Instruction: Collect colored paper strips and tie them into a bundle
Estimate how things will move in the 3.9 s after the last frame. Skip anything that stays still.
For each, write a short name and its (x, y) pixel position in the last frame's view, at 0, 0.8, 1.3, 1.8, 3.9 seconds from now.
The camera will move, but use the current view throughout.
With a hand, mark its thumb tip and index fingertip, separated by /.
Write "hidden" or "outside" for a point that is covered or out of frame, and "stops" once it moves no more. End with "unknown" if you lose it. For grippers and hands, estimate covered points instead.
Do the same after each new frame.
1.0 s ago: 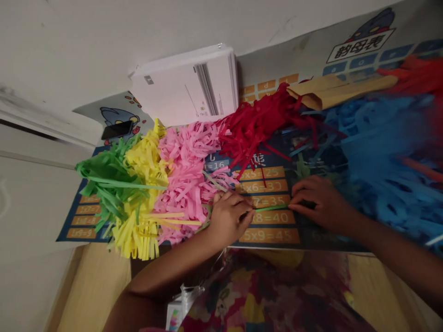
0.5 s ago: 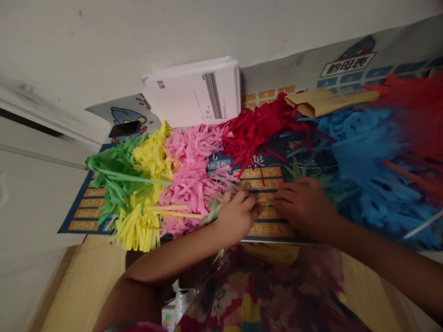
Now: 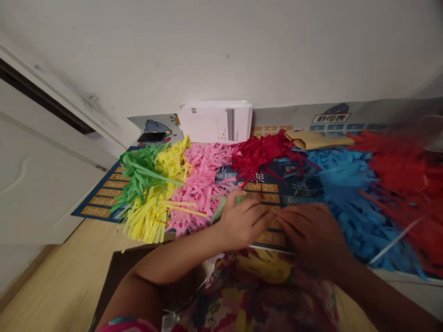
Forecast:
bunch of colored paper strips: (267, 212) (275, 261) (258, 245) (257, 246) (240, 235)
left hand: (268, 217)/(272, 215) (283, 235)/(286, 235) (259, 211)/(256, 216) (261, 212)/(264, 215) (164, 185)/(167, 183)
right hand: (279, 216)/(275, 217) (282, 231)/(283, 230) (287, 182)/(285, 182) (275, 212)/(276, 211) unknown

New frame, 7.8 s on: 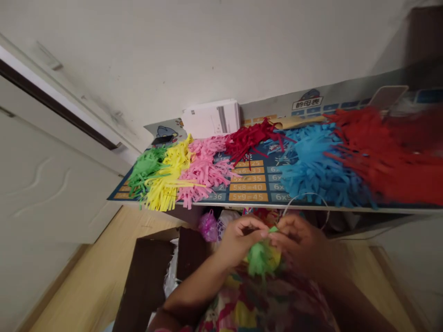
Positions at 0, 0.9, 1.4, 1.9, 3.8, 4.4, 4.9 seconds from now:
bunch of colored paper strips: (263, 255) outside (245, 270) (247, 273) (302, 299) (248, 278) (255, 279)
white string: (289, 205) (295, 285) (366, 305) (295, 261) (209, 235) (237, 238) (337, 255)
left hand: (271, 232)/(266, 232) (270, 331)/(282, 268) (275, 256)/(276, 261) (277, 263)/(279, 271) (192, 225)/(205, 222) (169, 215)/(176, 208) (264, 255)/(263, 253)
right hand: (270, 233)/(274, 235) (269, 290)/(269, 295) unknown

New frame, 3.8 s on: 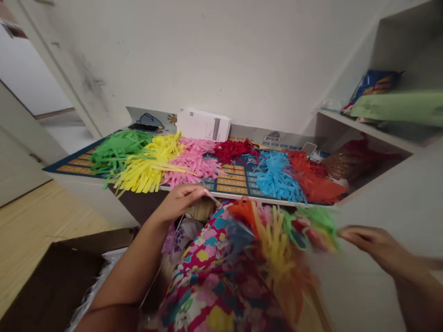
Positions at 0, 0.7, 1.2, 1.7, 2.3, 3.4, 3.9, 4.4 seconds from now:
bunch of colored paper strips: (280, 238) (240, 241) (236, 255) (230, 264) (268, 238) (284, 257) (264, 240) (277, 252)
white string: (216, 200) (234, 208) (293, 224) (275, 257) (243, 206) (276, 226) (275, 222) (263, 222)
left hand: (204, 190)/(207, 195) (177, 183)/(178, 182) (248, 230)/(244, 232) (249, 245)/(242, 246) (239, 204)/(236, 208) (268, 216)/(268, 216) (265, 206)/(264, 213) (288, 270)/(294, 242)
right hand: (345, 234)/(346, 244) (287, 219)/(287, 227) unknown

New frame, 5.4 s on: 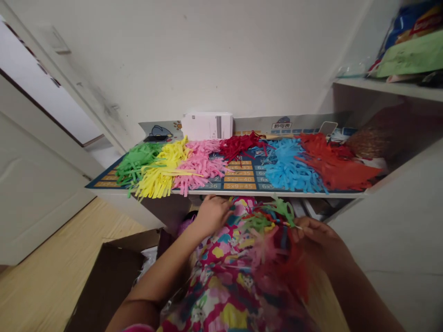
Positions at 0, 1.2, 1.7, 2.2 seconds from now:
bunch of colored paper strips: (276, 242) (259, 258) (248, 247) (240, 239)
white string: (242, 214) (268, 221) (252, 219) (269, 240)
left hand: (237, 211)/(239, 204) (270, 226)/(261, 229) unknown
right hand: (300, 225)/(303, 234) (277, 220)/(280, 230) (404, 247)/(408, 258) (323, 239)/(320, 216)

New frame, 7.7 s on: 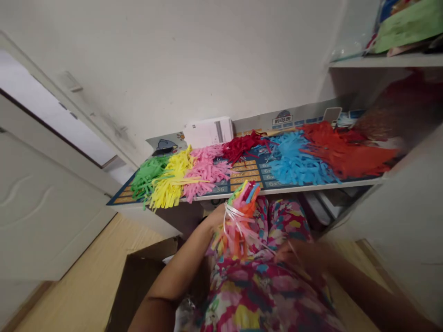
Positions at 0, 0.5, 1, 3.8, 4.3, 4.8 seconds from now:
bunch of colored paper strips: (237, 219) (256, 219) (271, 217) (263, 161) stops
white string: (237, 216) (252, 213) (265, 210) hidden (258, 152) (258, 152)
white printed envelope: (208, 134) (208, 134) (208, 134) (217, 123) (249, 208) (247, 213)
left hand: (247, 216)/(248, 211) (262, 221)/(261, 213) unknown
right hand: (274, 265)/(281, 274) (259, 229)/(265, 239) (266, 201)/(267, 204) (247, 130)/(246, 133) (273, 238)/(268, 234) (275, 236)/(266, 223)

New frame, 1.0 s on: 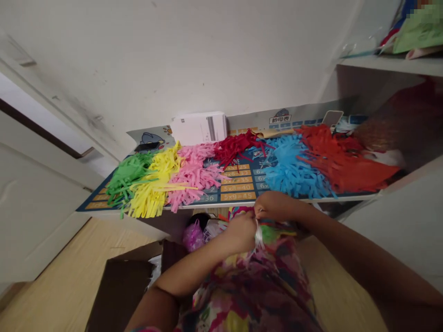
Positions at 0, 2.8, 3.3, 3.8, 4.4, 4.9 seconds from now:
bunch of colored paper strips: (263, 236) (258, 171) stops
white string: (259, 235) hidden (254, 165) stops
white printed envelope: (199, 128) (207, 126) (240, 228) (237, 233) (240, 241) (240, 245)
right hand: (260, 220)/(260, 223) (243, 137)/(242, 139) (264, 258)/(259, 251) (266, 255)/(258, 241) (242, 220)/(240, 212) (245, 222)/(242, 219)

